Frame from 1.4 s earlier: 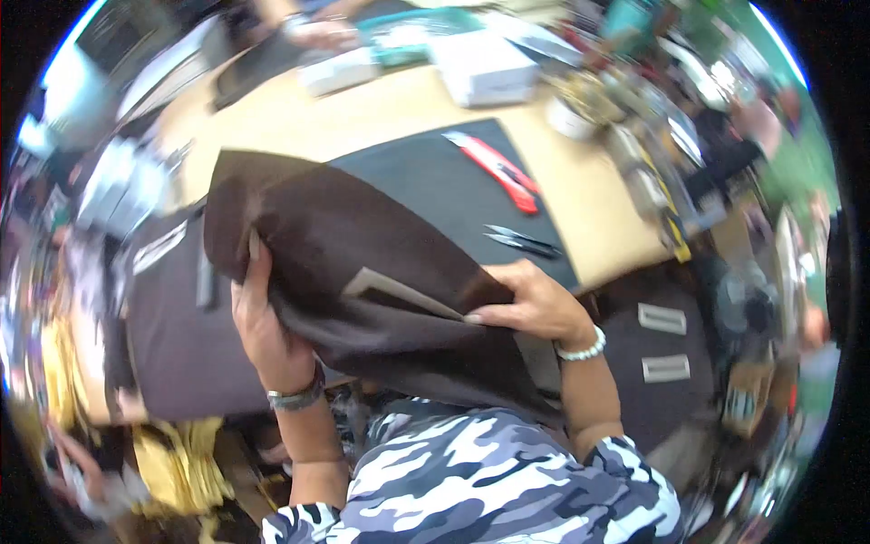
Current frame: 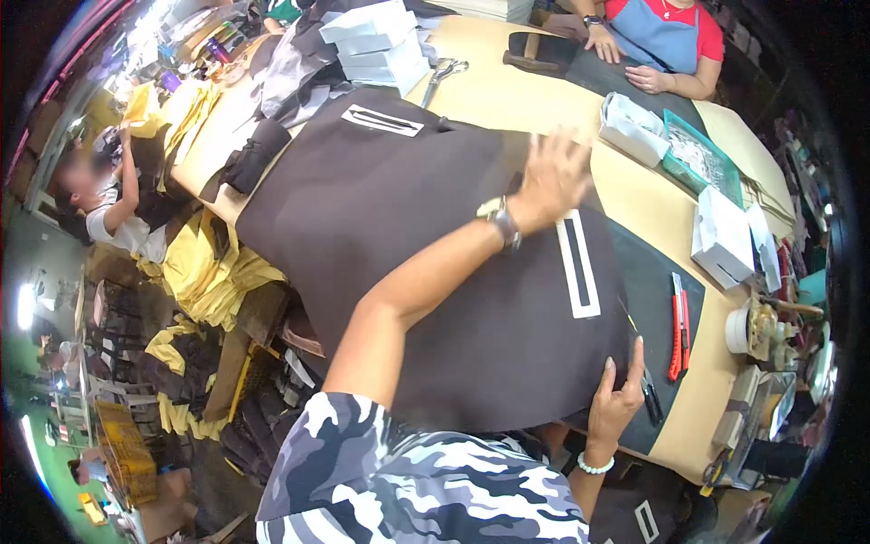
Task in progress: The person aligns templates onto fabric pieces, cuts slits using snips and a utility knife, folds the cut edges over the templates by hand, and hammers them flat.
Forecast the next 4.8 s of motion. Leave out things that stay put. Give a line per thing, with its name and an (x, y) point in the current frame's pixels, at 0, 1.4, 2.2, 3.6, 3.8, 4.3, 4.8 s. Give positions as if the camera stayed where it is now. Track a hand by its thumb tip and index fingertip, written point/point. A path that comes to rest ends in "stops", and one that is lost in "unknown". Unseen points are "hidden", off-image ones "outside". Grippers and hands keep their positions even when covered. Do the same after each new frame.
brown fabric piece with white slot template: (503, 292) (509, 306) (529, 305) stops
thin yellow stick: (629, 318) (629, 318) (661, 257) hidden (669, 207) stops
left hand: (592, 183)/(586, 139) (560, 354)/(562, 297) (587, 283)/(583, 237) (588, 282)/(586, 246) (588, 280)/(586, 245) (572, 265)/(572, 234) (556, 249)/(563, 223)
right hand: (616, 361)/(640, 335) (651, 338)/(665, 321) (660, 282)/(658, 274) (719, 213)/(731, 205) (712, 275)/(724, 265) (667, 375)/(680, 364) (672, 336)/(686, 334)

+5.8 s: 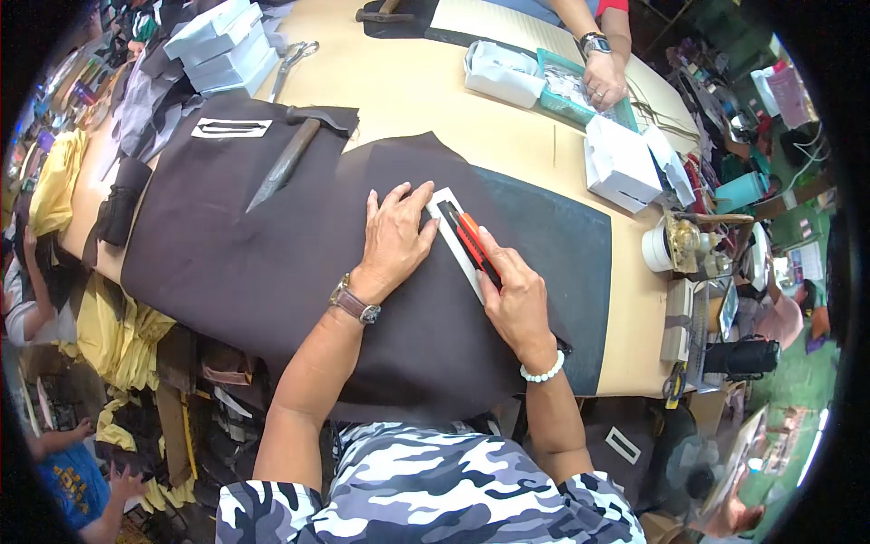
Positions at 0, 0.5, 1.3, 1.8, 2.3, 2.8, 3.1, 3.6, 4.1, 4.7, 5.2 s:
brown fabric piece with white slot template: (421, 279) (421, 279) (421, 279) (421, 279) (399, 287) (407, 295) (412, 305) (402, 326) (411, 332) (421, 335) (424, 342)
red utility knife: (473, 245) (467, 240) (472, 229) (504, 288) (580, 239) (584, 249) stops
black thread snips: (563, 347) (563, 347) (563, 347) (563, 347) (563, 347) (531, 334) (537, 288) (475, 314) (478, 309) (486, 308) (486, 313)
left hand: (433, 221)/(428, 185) (433, 221)/(427, 185) (451, 243)/(425, 185) (451, 243)/(424, 183) (373, 178)/(326, 151) (341, 171)/(337, 170) (385, 222)/(357, 223) (426, 248)/(420, 248) (431, 247)/(433, 240) (452, 265)/(456, 253) (456, 271)/(459, 263)
right hand: (485, 271)/(484, 228) (485, 270)/(480, 229) (487, 239)/(479, 228) (532, 308)/(509, 276) (582, 264)/(590, 257) (535, 339)/(543, 314) (541, 284)/(534, 270) (479, 292)/(467, 288) (483, 284)/(476, 290) (491, 284)/(488, 291) (488, 302)/(489, 309)

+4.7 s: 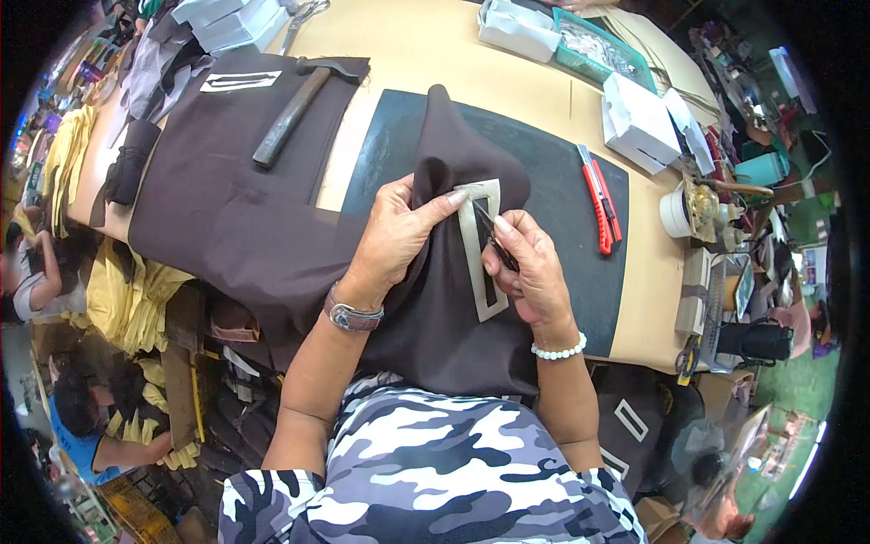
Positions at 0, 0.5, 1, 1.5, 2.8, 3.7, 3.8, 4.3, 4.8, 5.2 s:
brown fabric piece with white slot template: (428, 279) (437, 287) (467, 284) (470, 279) (469, 278) (185, 198) (184, 212) (416, 256) (403, 249) (396, 248)
black thread snips: (495, 238) (503, 245) (548, 259) (557, 258) (598, 240) (608, 276) (607, 275) (550, 273) (523, 262) (510, 262)
left hand: (460, 194)/(465, 185) (464, 202)/(468, 196) (482, 225)/(484, 210) (484, 227)/(487, 213) (492, 225)/(499, 208) (123, 86)/(128, 72) (133, 120)/(135, 102) (500, 209)/(506, 202) (485, 214)/(488, 214) (483, 230)/(490, 229)
right hand: (502, 218)/(498, 227) (499, 237)/(500, 247) (526, 249)/(520, 263) (525, 253)/(522, 263) (548, 246)/(542, 240) (584, 264)/(572, 248) (591, 262)/(575, 245) (540, 264)/(522, 244) (525, 251)/(516, 249) (511, 251)/(512, 249)

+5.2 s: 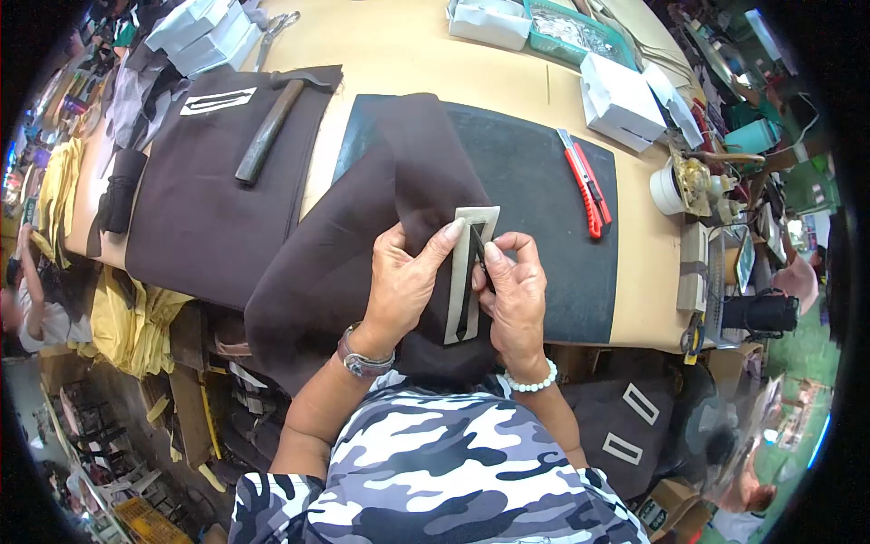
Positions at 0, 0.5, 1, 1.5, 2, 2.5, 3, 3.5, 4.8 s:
brown fabric piece with white slot template: (374, 252) (368, 254) (371, 254) (382, 253) (398, 244) (393, 248) (388, 258) (384, 251) (399, 257)
black thread snips: (483, 256) (477, 271) (486, 256) (498, 251) (578, 262) (583, 268) (589, 275) stops
left hand: (457, 226)/(466, 223) (443, 206)/(449, 203) (457, 221)/(463, 219) (474, 216)/(478, 211) (468, 208)/(470, 193) (477, 219)/(485, 207) (457, 216)/(464, 203) (442, 206)/(447, 193) (476, 269)/(478, 259)
right hand: (490, 245)/(493, 242) (494, 267)/(485, 262) (502, 250)/(503, 242) (509, 246)/(517, 242) (575, 265)/(589, 249) (504, 232)/(505, 223) (522, 170)/(520, 161) (500, 291)/(514, 254) (509, 285)/(521, 251)

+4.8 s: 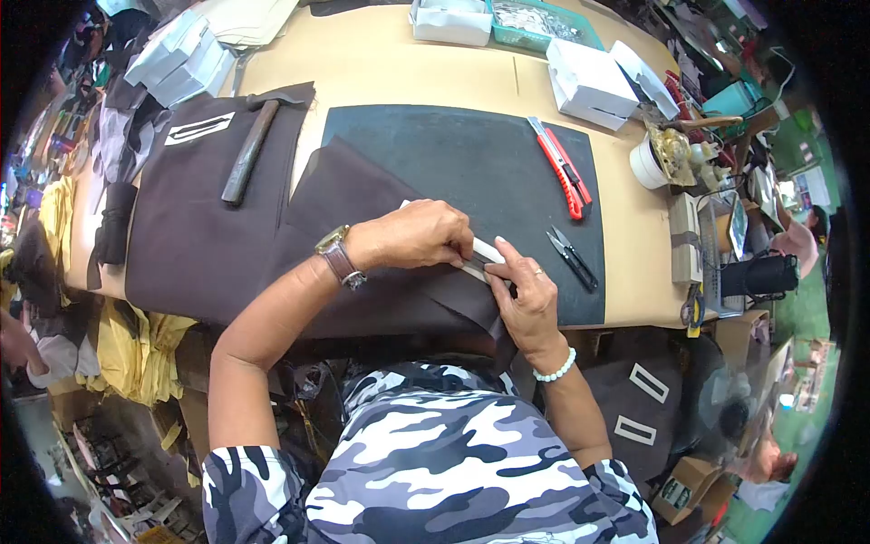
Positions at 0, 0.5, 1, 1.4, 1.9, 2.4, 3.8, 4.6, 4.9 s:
brown fabric piece with white slot template: (381, 258) (394, 257) (388, 266) (377, 267) (375, 263) (367, 248) (413, 145) (405, 108) (399, 180)
left hand: (457, 263)/(458, 253) (444, 259)/(454, 256) (404, 240)/(401, 227) (400, 236)/(394, 215) (393, 235)/(391, 209) (384, 265)/(388, 242) (268, 188)/(286, 175) (238, 93)/(225, 62) (268, 260)/(268, 230)
right hand: (492, 274)/(498, 239) (507, 275)/(519, 244) (480, 264)/(501, 213) (424, 236)/(440, 184) (401, 225)/(413, 172) (374, 205)/(373, 148) (619, 194)/(612, 179) (590, 54)/(591, 38) (567, 202)/(563, 186)

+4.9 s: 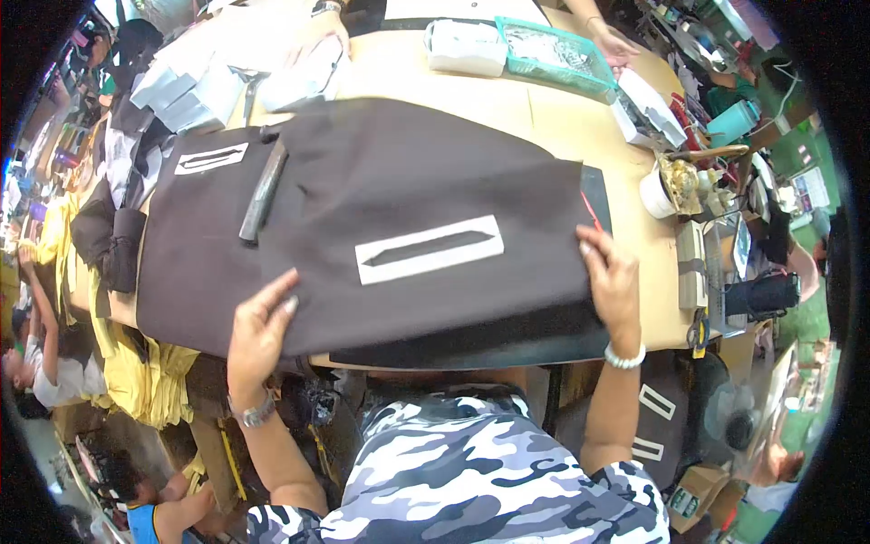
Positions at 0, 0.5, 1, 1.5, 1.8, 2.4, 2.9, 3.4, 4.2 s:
brown fabric piece with white slot template: (428, 231) (431, 259) (437, 260) (439, 258) (429, 261) (422, 258) (416, 269) (412, 265) (252, 302)
left hand: (296, 308)/(294, 276) (457, 293)/(450, 284) (463, 285)/(456, 287) (439, 302)/(444, 292) (438, 304)/(443, 296) (405, 317)/(398, 310) (377, 324)/(361, 308) (335, 298)/(322, 269) (82, 418)/(69, 399)
right hand: (586, 248)/(582, 231) (488, 288)/(484, 261) (488, 291)/(487, 262) (492, 301)/(482, 287) (477, 275)/(482, 242) (442, 295)/(445, 240) (424, 298)/(425, 242) (415, 262)/(416, 223) (199, 371)/(205, 332)

